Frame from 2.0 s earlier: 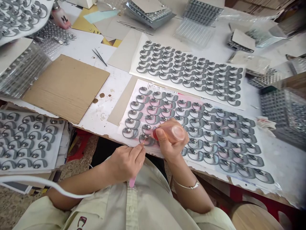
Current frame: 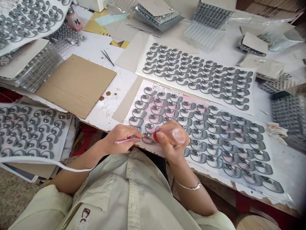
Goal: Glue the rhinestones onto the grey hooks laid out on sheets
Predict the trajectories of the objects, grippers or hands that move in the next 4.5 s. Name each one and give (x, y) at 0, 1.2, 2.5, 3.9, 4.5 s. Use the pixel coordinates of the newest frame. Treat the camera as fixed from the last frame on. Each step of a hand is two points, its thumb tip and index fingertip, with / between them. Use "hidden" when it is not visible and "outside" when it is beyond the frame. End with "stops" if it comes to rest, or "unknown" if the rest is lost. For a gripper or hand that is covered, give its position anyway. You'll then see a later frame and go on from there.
orange-red glue squeeze bottle: (171, 135) (227, 101) (172, 115) (174, 115) (175, 118)
thin pink applicator stick: (128, 139) (123, 133) (142, 148) stops
left hand: (140, 139)/(142, 139) (139, 134)/(140, 133) (149, 136)/(151, 137) stops
right hand: (157, 131)/(160, 136) (236, 94)/(208, 98) (161, 111)/(163, 119) (162, 112)/(165, 118) (163, 113)/(167, 119)

